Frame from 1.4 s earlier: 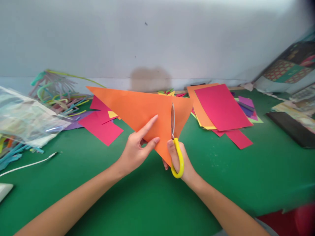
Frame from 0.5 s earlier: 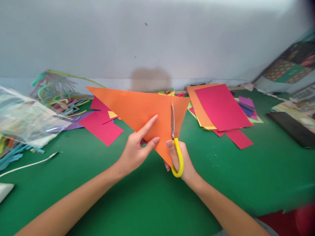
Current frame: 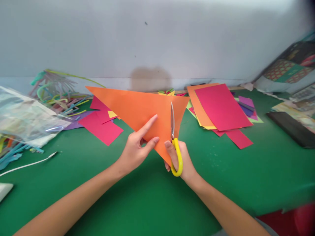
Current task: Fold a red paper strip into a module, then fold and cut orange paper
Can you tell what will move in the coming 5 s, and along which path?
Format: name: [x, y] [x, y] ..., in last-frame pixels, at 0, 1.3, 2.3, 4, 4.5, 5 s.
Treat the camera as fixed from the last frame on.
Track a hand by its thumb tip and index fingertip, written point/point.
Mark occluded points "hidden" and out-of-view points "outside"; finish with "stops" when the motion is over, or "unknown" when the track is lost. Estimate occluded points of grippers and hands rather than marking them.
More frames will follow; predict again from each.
orange paper sheet folded diagonally: [145, 115] [151, 122] [152, 123] [151, 122] [156, 125] [150, 141]
yellow and red handled scissors: [173, 138] [179, 132] [180, 133] hidden [180, 135] [166, 144]
left hand: [159, 139]/[155, 116] [163, 146]/[162, 123] [163, 146]/[163, 124] [162, 144]/[162, 125] [131, 113]/[123, 92] [156, 120]/[154, 121]
right hand: [164, 141]/[165, 154] [177, 131]/[159, 131] [177, 132]/[159, 135] unknown

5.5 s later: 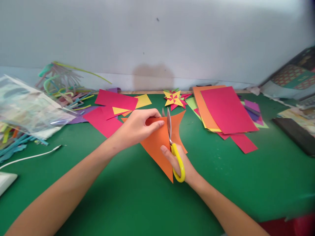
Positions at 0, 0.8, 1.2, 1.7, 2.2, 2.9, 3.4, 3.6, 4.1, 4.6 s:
orange paper sheet folded diagonally: [156, 142] [154, 148] stops
right hand: [159, 147]/[162, 152] [163, 148]/[166, 156] [163, 147]/[166, 155] [163, 146]/[167, 155] [166, 147]/[165, 155] [165, 145]/[167, 155] [165, 145]/[170, 155] stops

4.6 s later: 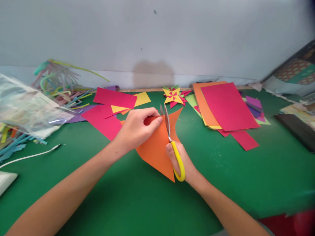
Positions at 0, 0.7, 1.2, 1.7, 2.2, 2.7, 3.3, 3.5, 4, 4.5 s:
orange paper sheet folded diagonally: [154, 146] [154, 147] [154, 148] [155, 148] [157, 147] [152, 140] [146, 133] [151, 134] [153, 134] [147, 129]
yellow and red handled scissors: [171, 140] [171, 140] [171, 140] [171, 140] [179, 135] [180, 132] [196, 121] [200, 118] [204, 118] [203, 116]
left hand: [160, 118]/[158, 126] [162, 120]/[160, 128] [162, 120]/[160, 128] [162, 121]/[159, 129] [162, 118]/[160, 125] [155, 121]/[152, 123] [144, 116]/[142, 116] [145, 121]/[147, 114] [145, 119]/[148, 114] [139, 114]/[142, 110]
right hand: [163, 144]/[169, 153] [164, 143]/[167, 152] [162, 144]/[168, 153] [163, 144]/[169, 153] [167, 140]/[171, 146] [164, 142]/[171, 142] [180, 130]/[185, 128] [183, 127]/[188, 126] [186, 124]/[191, 122] [188, 122]/[194, 123]

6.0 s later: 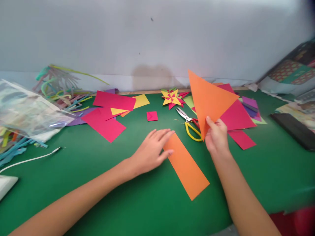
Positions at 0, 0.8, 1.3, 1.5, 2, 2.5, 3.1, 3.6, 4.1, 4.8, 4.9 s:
orange paper sheet folded diagonally: [210, 102] [186, 110] [181, 114] [182, 113] [164, 128] [162, 129] [168, 139] [168, 139] [169, 134] [169, 127] [171, 124]
orange paper strip: [185, 165] [136, 109] [116, 106] stops
left hand: [171, 149]/[173, 131] [131, 110]/[119, 96] [145, 116]/[139, 104] [144, 120]/[143, 109] [142, 119]/[143, 114] [146, 124]/[146, 122] [146, 126]/[150, 127] [147, 128]/[151, 129] [148, 130]/[153, 125] [146, 126]/[149, 126] [146, 126]/[149, 125]
right hand: [206, 116]/[209, 117] [190, 122]/[190, 118] [186, 124]/[185, 121] [187, 123]/[186, 121] [175, 133]/[177, 136] [179, 130]/[177, 132] [180, 128]/[176, 133] [182, 125]/[175, 134] [181, 128]/[183, 133] [191, 121]/[193, 126] [192, 121]/[195, 125]

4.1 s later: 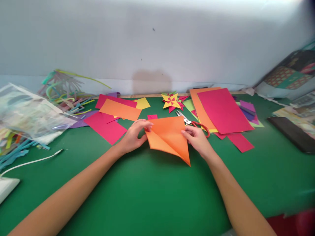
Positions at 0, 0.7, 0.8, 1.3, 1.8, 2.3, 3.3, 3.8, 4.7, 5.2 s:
orange paper sheet folded diagonally: [169, 136] [169, 130] [170, 126] [171, 120] [164, 122] [165, 130] [168, 132] [168, 129] [172, 130] [171, 134]
left hand: [149, 133]/[153, 128] [146, 128]/[149, 128] [147, 129]/[149, 128] [152, 135]/[157, 134] [156, 143]/[167, 143] [158, 146]/[169, 146] [159, 145]/[172, 141] [155, 141]/[168, 140] [143, 125]/[150, 127] [160, 131]/[161, 116]
right hand: [181, 131]/[182, 135] [190, 124]/[192, 128] [191, 123]/[194, 128] [188, 126]/[191, 123] [179, 131]/[181, 126] [180, 129]/[176, 126] [188, 126]/[176, 122] [189, 125]/[179, 118] [188, 124]/[187, 119] [184, 126]/[183, 120]

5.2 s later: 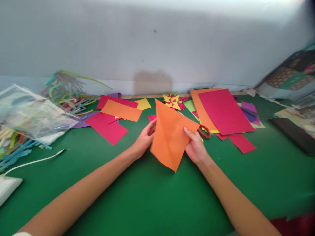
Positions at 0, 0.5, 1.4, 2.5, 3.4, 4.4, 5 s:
orange paper sheet folded diagonally: [172, 134] [165, 130] [168, 132] [154, 122] [158, 115] [172, 123] [157, 120]
left hand: [161, 132]/[162, 117] [158, 130]/[156, 131] [155, 124]/[156, 131] [164, 138]/[161, 144] [155, 125]/[158, 134] [165, 135]/[162, 146] [156, 128]/[153, 142]
right hand: [184, 127]/[183, 121] [186, 128]/[172, 126] [174, 137]/[171, 134] [167, 141]/[167, 140] [179, 131]/[181, 130] [185, 128]/[178, 143] [191, 126]/[183, 140]

